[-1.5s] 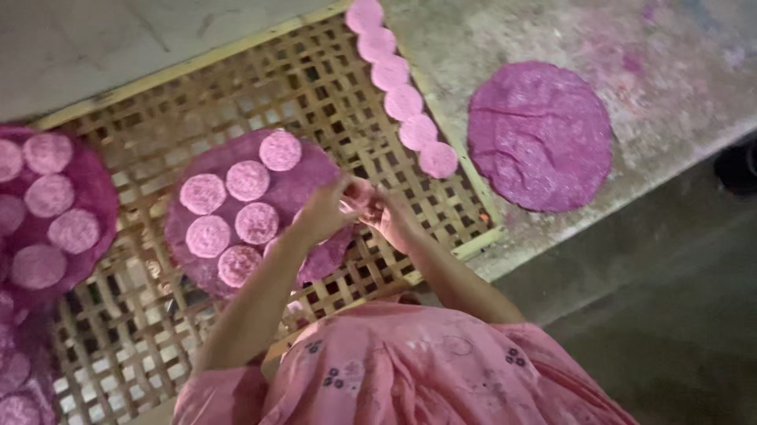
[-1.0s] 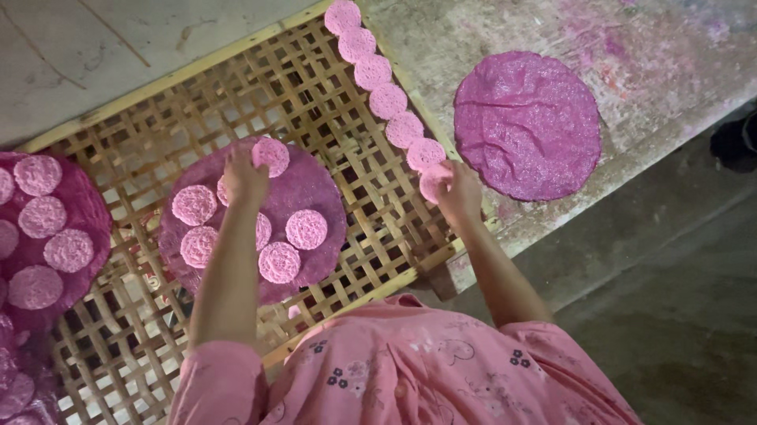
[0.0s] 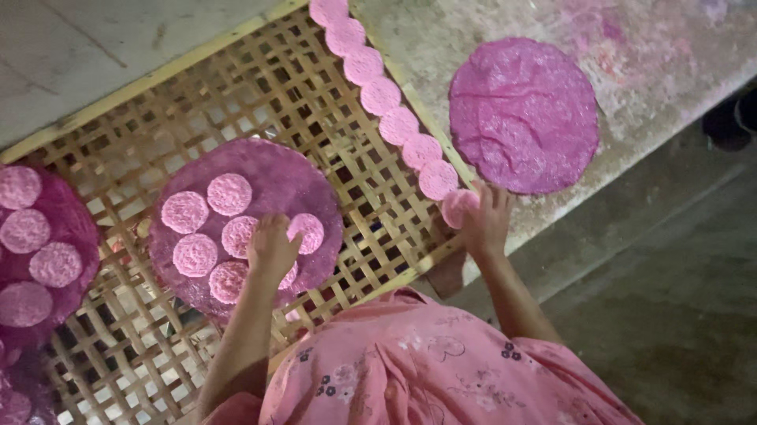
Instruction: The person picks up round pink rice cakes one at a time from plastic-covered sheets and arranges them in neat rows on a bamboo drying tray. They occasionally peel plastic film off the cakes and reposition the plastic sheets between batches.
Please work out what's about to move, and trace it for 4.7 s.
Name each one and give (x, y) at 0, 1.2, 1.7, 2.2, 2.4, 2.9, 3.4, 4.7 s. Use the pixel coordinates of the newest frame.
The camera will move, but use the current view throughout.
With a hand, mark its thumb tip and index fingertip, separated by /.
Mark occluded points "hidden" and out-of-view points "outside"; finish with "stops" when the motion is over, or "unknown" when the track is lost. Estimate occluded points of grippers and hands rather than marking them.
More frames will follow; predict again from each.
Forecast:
round purple plastic sheet: (246, 230) (246, 230) (246, 230) (246, 230) (246, 230) (268, 216) (271, 212) (262, 226)
round pink rice cake: (305, 233) outside (299, 9) stops
round pink rice cake: (229, 194) (262, 167) (320, 51) (309, 41) stops
round pink rice cake: (184, 211) (184, 211) (198, 179) (197, 176) (239, 148) (327, 74) (313, 82) (313, 82)
round pink rice cake: (194, 255) (194, 255) (194, 255) (194, 255) (194, 255) (194, 255) (227, 188) (323, 120)
round pink rice cake: (240, 236) (240, 236) (240, 236) (240, 236) (240, 236) (240, 236) (240, 236) (324, 177)
left hand: (301, 235)/(288, 227) (253, 163)/(244, 161) (217, 183)/(186, 175) (200, 179)/(181, 175) (250, 169)/(219, 156) (184, 238)/(153, 226) (198, 224)/(199, 210) (212, 273)/(192, 259)
right hand: (464, 202)/(475, 188) outside (317, 48)/(307, 35) (276, 87)/(269, 79) (241, 147)/(238, 145) (334, 66)/(332, 49) (235, 189)/(244, 174) (340, 169)/(336, 156)

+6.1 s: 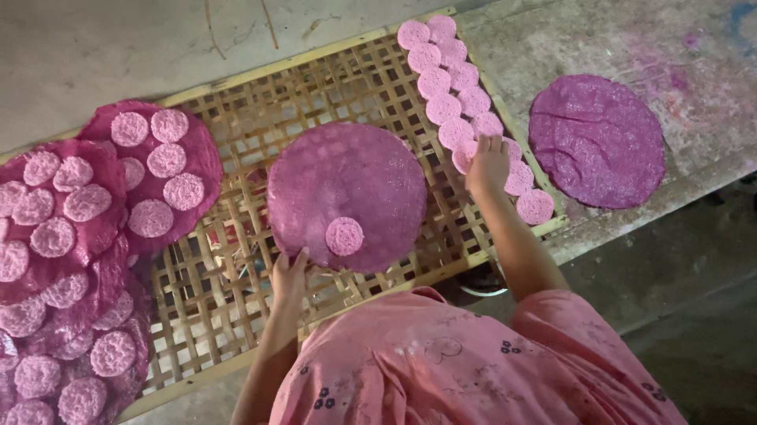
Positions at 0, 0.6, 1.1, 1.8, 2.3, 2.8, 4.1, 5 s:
round purple plastic sheet: (347, 197) (349, 192) (355, 202) (604, 85) (630, 130) stops
round magenta plastic sheet: (45, 215) (45, 215) (45, 215) (45, 215) (45, 215) (61, 194) (321, 232) (321, 232)
round pink rice cake: (468, 157) (493, 148) stops
round pink rice cake: (344, 236) (430, 200) (490, 180) (502, 176) (514, 172) stops
round pink rice cake: (86, 202) (86, 202) (86, 202) (86, 202) (86, 202) (111, 180) (355, 206) (526, 214)
round pink rice cake: (72, 174) (72, 174) (72, 174) (72, 174) (72, 174) (97, 155) hidden (352, 213)
round pink rice cake: (52, 237) (52, 237) (52, 237) (52, 237) (52, 237) (79, 215) hidden (334, 253)
round pink rice cake: (40, 168) (40, 168) (40, 168) (40, 168) (40, 168) (58, 151) (291, 189) (291, 189)
round pink rice cake: (9, 197) (9, 197) (9, 197) (9, 197) (9, 197) (25, 182) (269, 224) (269, 224)
round pink rice cake: (33, 207) (33, 207) (33, 207) (33, 207) (33, 207) (55, 189) (312, 226) (312, 226)
round pink rice cake: (26, 217) (26, 217) (26, 217) (26, 217) (26, 217) outside (279, 260) (279, 260)
round pink rice cake: (11, 261) (11, 261) (11, 261) (11, 261) (11, 261) (34, 242) (313, 278) (313, 278)
left hand: (306, 244)/(304, 239) (323, 247)/(319, 229) (320, 239)/(316, 229) (474, 193)/(460, 172) (198, 226)/(175, 215) (107, 194)/(103, 185) (363, 206)/(358, 198) (367, 221)/(357, 211)
right hand: (467, 154)/(475, 133) (452, 190)/(446, 184) (505, 176)/(511, 159) (651, 112)/(660, 101) unknown

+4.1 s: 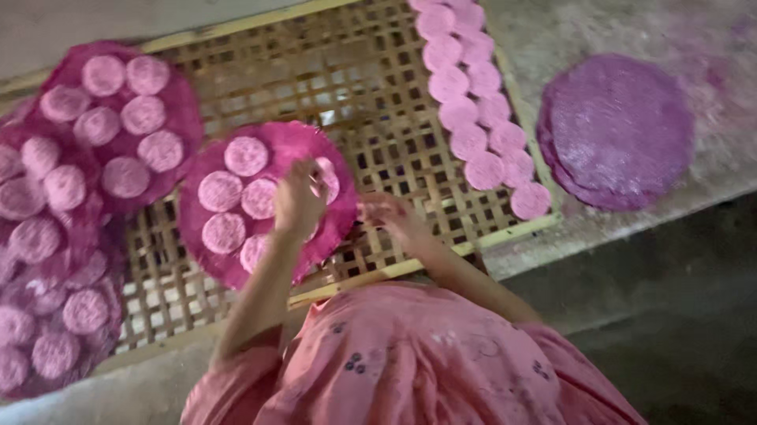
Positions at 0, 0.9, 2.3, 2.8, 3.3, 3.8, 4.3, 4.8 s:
round pink rice cake: (322, 179) (497, 207) hidden hidden hidden hidden hidden hidden
round pink rice cake: hidden (320, 187) outside stops
round pink rice cake: hidden (291, 227) (320, 217) (311, 104) (405, 30) stops
round pink rice cake: (246, 156) (246, 156) (246, 156) (246, 156) (260, 156) (341, 119) (415, 56) (414, 57)
round pink rice cake: (220, 191) (220, 191) (220, 191) (220, 191) (220, 191) (220, 191) (232, 187) (339, 137)
left hand: (322, 182)/(318, 173) (328, 196)/(321, 185) (308, 215)/(307, 211) (322, 105)/(312, 99) (255, 162)/(229, 151) (342, 132)/(319, 114) (225, 184)/(193, 181) (330, 156)/(308, 143)
right hand: (375, 203)/(366, 199) (503, 211)/(526, 197) outside (350, 39)/(347, 58) (407, 18)/(403, 1) (338, 114)/(331, 114) (418, 44)/(419, 24) (339, 131)/(333, 128)

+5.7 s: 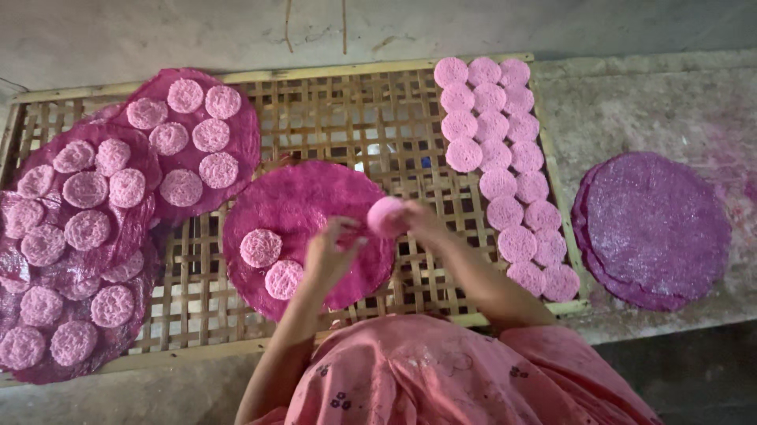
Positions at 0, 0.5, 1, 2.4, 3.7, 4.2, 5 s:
round magenta plastic sheet: (310, 241) (315, 239) (368, 242) (348, 240) (672, 223) (659, 224) (640, 227)
round magenta plastic sheet: (78, 201) (78, 201) (78, 201) (78, 201) (78, 201) (80, 193) (206, 215)
round pink rice cake: (387, 217) (465, 181) stops
round pink rice cake: (260, 248) (267, 247) (348, 242) (466, 214) stops
round pink rice cake: (285, 280) (285, 280) (327, 264) (463, 245) (478, 244) stops
left hand: (359, 246)/(351, 232) (262, 248)/(245, 245) (335, 277)/(313, 240) (276, 258)/(280, 255) (344, 252)/(338, 243) (157, 217)/(128, 203) (272, 223)/(271, 208)
right hand: (389, 219)/(386, 216) (472, 178)/(478, 160) (359, 245)/(354, 236) (471, 245)/(477, 231) (711, 254)/(731, 246) unknown

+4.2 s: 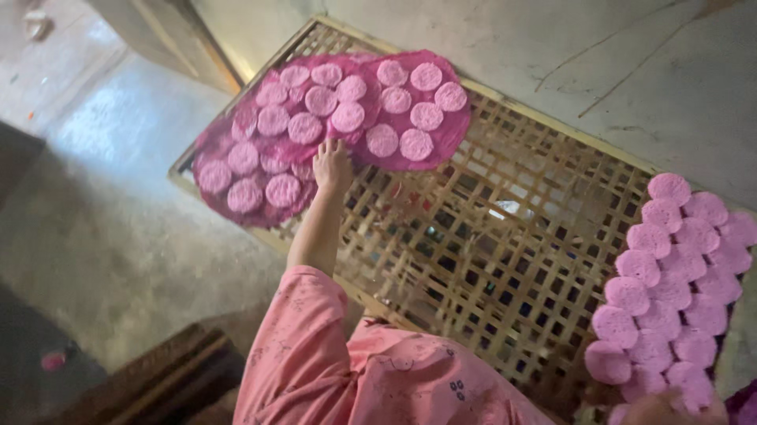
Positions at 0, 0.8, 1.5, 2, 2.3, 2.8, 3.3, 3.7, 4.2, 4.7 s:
round magenta plastic sheet: (310, 106) (387, 178) (420, 259) stops
round pink rice cake: (347, 116) (347, 116) (347, 116) (474, 265) (513, 348) (589, 397) stops
round pink rice cake: (350, 89) (350, 89) (350, 89) (350, 89) (350, 89) (455, 224) (534, 346) outside outside outside
round pink rice cake: hidden hidden (441, 298) (441, 298) (441, 298) (441, 298) (441, 298) (441, 298) (439, 300) (488, 329)
left hand: (352, 157)/(344, 135) (436, 219)/(441, 207) (466, 251)/(472, 243) (473, 266)/(479, 253) (487, 316)/(497, 290) (452, 229)/(449, 213) (504, 350)/(516, 318) (440, 299)/(456, 283) (435, 296)/(440, 283) (473, 312)/(481, 301)

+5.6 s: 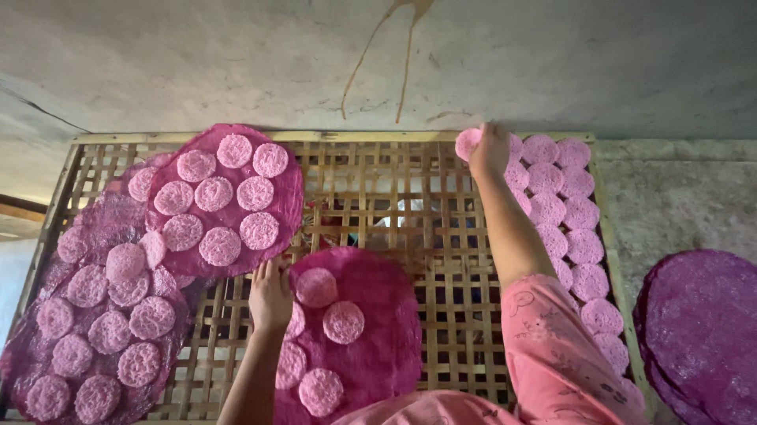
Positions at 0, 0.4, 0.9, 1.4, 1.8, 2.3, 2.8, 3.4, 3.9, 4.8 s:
round magenta plastic sheet: (341, 340) (327, 279) (335, 290) (344, 290) (341, 291) (345, 290) (343, 291) (387, 266) (390, 265) (382, 278)
round pink rice cake: (316, 287) (316, 287) (346, 232) (364, 242) (356, 239) (463, 183) (472, 175) stops
round pink rice cake: (293, 319) (293, 319) (293, 319) (326, 243) (321, 242) (323, 243) (326, 242) (460, 213) (463, 205) (468, 209)
round pink rice cake: (289, 364) (289, 364) (289, 364) (289, 364) (289, 364) (289, 364) (289, 364) (289, 364) (289, 364) (376, 243)
left hand: (285, 267)/(284, 263) (317, 237)/(304, 214) (357, 233)/(340, 215) (319, 262)/(311, 244) (318, 255)/(298, 235) (317, 251)/(299, 236) (325, 248)/(311, 234) (317, 280)/(299, 259) (319, 240)/(312, 232) (312, 264)/(319, 255)
right hand: (475, 134)/(481, 117) (405, 226)/(409, 211) (361, 227)/(359, 224) (397, 219)/(400, 217) (353, 246)/(354, 240) (467, 178)/(473, 158) (451, 182)/(459, 164) (464, 212)/(468, 198) (448, 204)/(462, 184) (393, 236)/(390, 235)

